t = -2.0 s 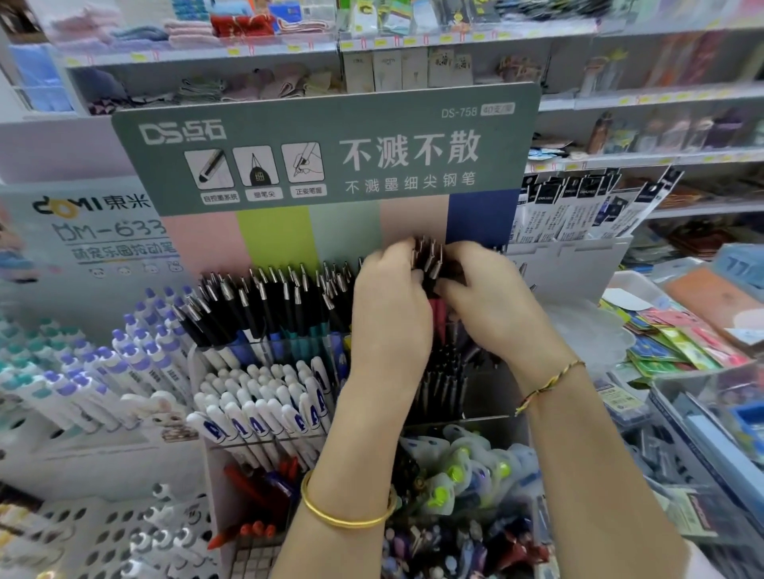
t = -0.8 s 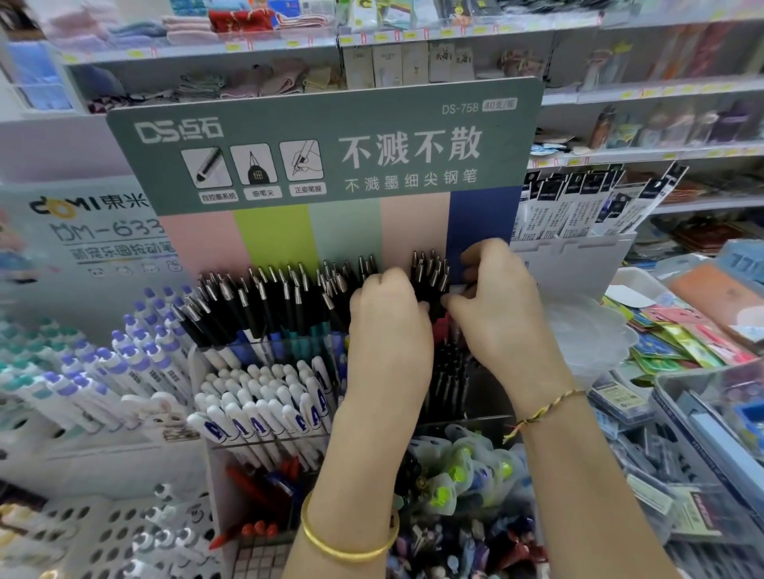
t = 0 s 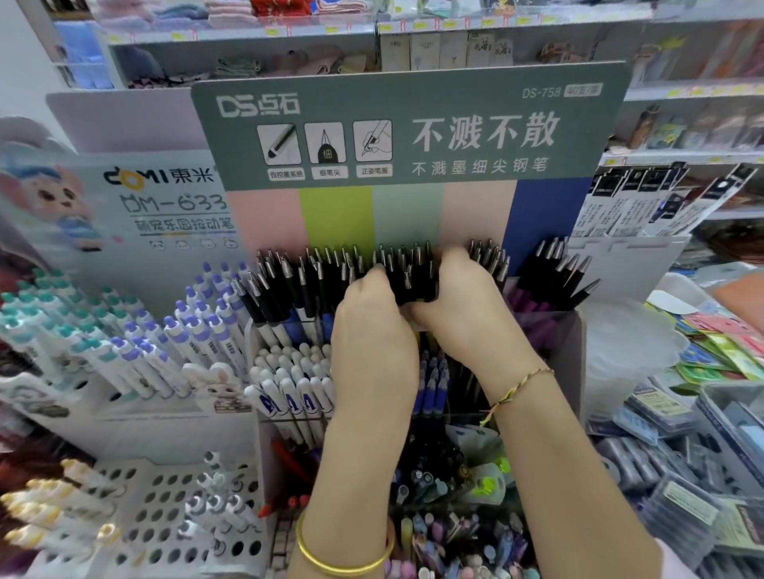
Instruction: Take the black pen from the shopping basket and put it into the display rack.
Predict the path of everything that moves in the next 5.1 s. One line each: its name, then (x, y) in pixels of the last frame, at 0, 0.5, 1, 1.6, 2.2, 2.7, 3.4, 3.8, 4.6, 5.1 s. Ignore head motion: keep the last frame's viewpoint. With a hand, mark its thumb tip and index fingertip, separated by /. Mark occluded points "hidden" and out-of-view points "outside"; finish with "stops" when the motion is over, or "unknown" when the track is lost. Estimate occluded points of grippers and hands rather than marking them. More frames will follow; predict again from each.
left hand: (381, 308)/(389, 278) (383, 309)/(386, 254) (384, 303)/(388, 259) (388, 294)/(393, 255) (389, 291)/(380, 245) (388, 289)/(377, 240) (390, 292)/(382, 246) (394, 280)/(386, 265) (404, 286)/(390, 278) (409, 288)/(392, 287)
right hand: (406, 303)/(426, 269) (408, 292)/(423, 272) (422, 292)/(427, 273) (438, 286)/(428, 236) (426, 250)/(414, 230) (417, 244)/(417, 239) (428, 279)/(435, 256) (415, 239)/(412, 235) (422, 252)/(422, 244) (425, 264)/(430, 239)

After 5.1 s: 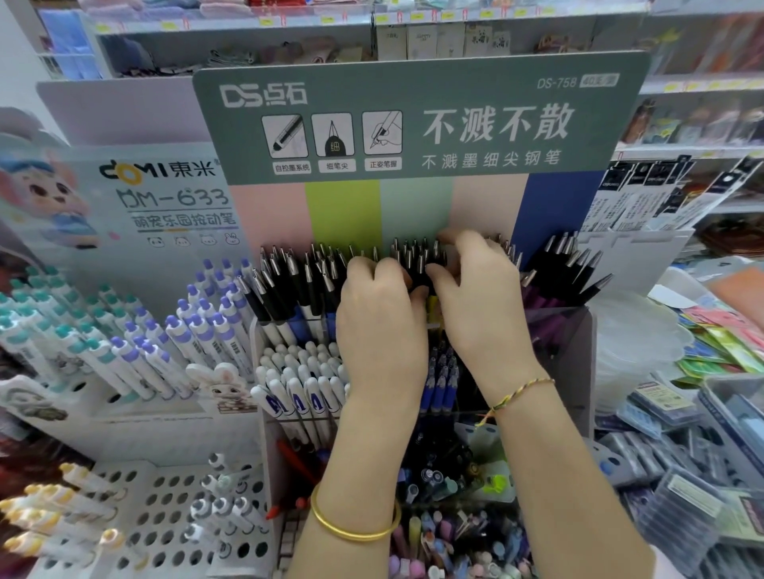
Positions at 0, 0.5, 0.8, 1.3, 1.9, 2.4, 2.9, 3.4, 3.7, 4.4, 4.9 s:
bunch of black and yellow pens: (421, 278) (424, 281) (428, 282) (428, 282) (428, 282) (430, 281) (428, 277) (425, 286) (403, 271) stops
bunch of black and teal pens: (333, 273) (333, 273) (333, 273) (333, 273) (333, 273) (333, 273) (333, 273) (333, 273) (333, 273) (339, 283) (354, 283)
left hand: (417, 284)/(400, 283) (412, 280)/(396, 280) (412, 277)/(399, 276) (411, 280)/(399, 279) (413, 283)/(402, 282) (416, 284)/(399, 279) (425, 289)/(402, 275) (405, 291)/(391, 278) (341, 306)/(336, 289) (345, 306)/(319, 259) (362, 306)/(337, 255)
right hand: (434, 260)/(438, 235) (434, 248)/(432, 242) (436, 242)/(434, 235) (432, 242)/(433, 238) (431, 253)/(434, 246) (431, 270)/(448, 254) (445, 277)/(453, 262) (447, 268)/(452, 255) (370, 290)/(372, 261) (378, 301)/(364, 269) (389, 302)/(369, 264)

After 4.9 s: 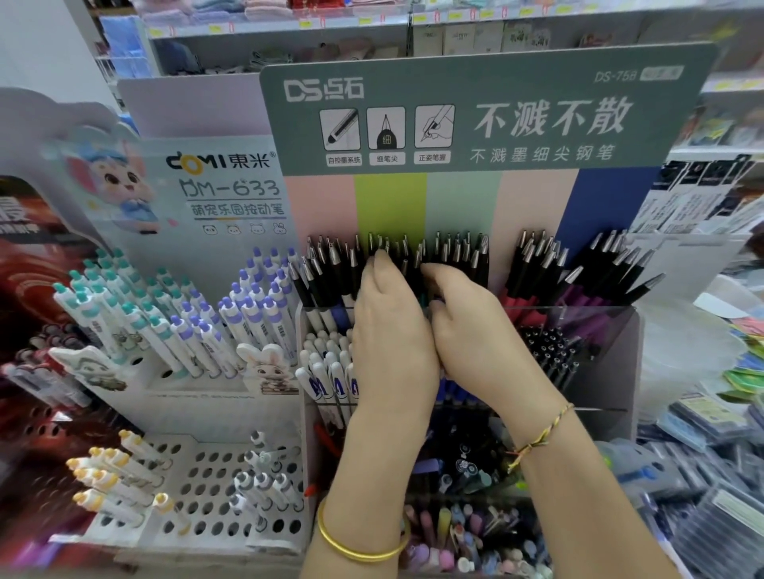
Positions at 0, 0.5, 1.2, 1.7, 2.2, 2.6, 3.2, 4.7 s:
bunch of black and white pens: (327, 283) (327, 283) (327, 283) (327, 283) (334, 268) (333, 271) (331, 277) (341, 276)
left hand: (404, 297)/(380, 246) (397, 291)/(382, 243) (388, 289)/(400, 249) (382, 282)/(366, 232) (311, 272)/(302, 257) (306, 276)/(297, 223) (300, 256)/(294, 245) (333, 240)/(334, 237)
right hand: (432, 293)/(412, 256) (432, 294)/(410, 255) (428, 298)/(405, 251) (427, 298)/(400, 263) (348, 308)/(332, 273) (345, 301)/(339, 255) (343, 289)/(336, 259) (348, 261)/(349, 254)

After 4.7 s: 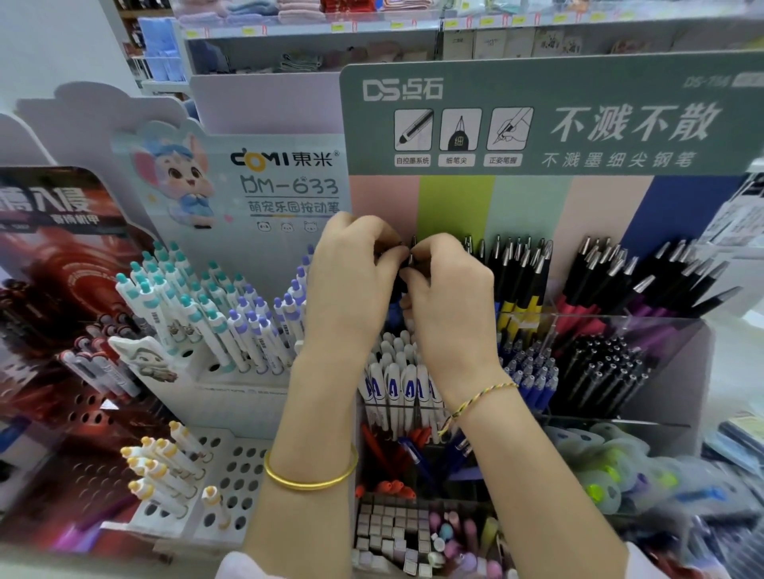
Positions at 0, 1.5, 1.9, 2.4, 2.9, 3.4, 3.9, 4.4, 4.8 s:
bunch of white pens with blue clips: (399, 377) (399, 377) (399, 377) (442, 386) (429, 389) (433, 385) (432, 380) (429, 375) (420, 379)
left hand: (395, 240)/(396, 237) (363, 242)/(380, 227) (387, 359)/(385, 320) (410, 373)/(411, 335) (402, 377)/(394, 347) (441, 410)/(427, 369) (456, 400)/(425, 348) (436, 398)/(418, 361) (463, 398)/(465, 391)
right hand: (408, 262)/(409, 255) (393, 270)/(418, 272) (443, 325)/(422, 307) (491, 354)/(466, 328) (443, 376)/(444, 359) (494, 388)/(491, 363) (467, 388)/(465, 339) (483, 391)/(483, 341) (478, 378)/(467, 351)

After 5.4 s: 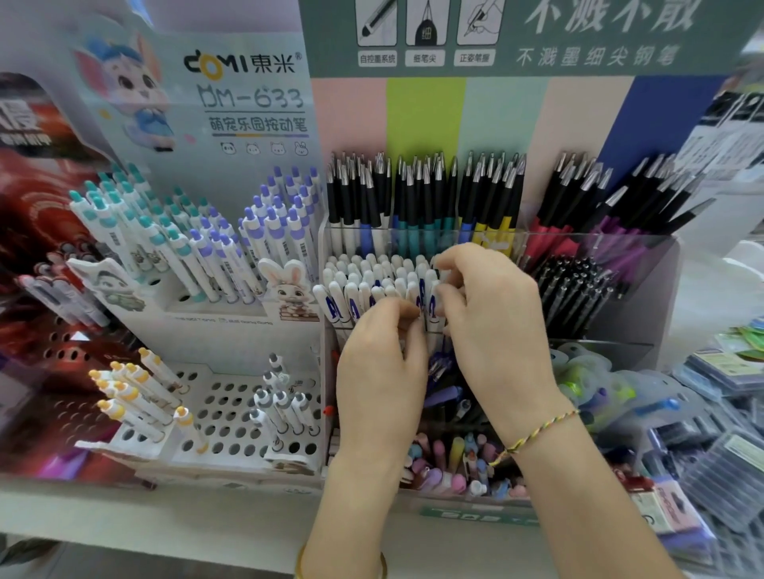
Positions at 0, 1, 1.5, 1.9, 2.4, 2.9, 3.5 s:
left hand: (418, 318)/(424, 312) (403, 334)/(410, 303) (397, 341)/(402, 317) (472, 324)/(463, 279) (468, 323)/(468, 273) (486, 293)/(469, 253) (572, 332)/(564, 254)
right hand: (452, 282)/(437, 268) (422, 296)/(425, 302) (427, 306)/(429, 310) (505, 313)/(515, 298) (501, 309)/(523, 257) (498, 308)/(514, 252) (584, 308)/(598, 278)

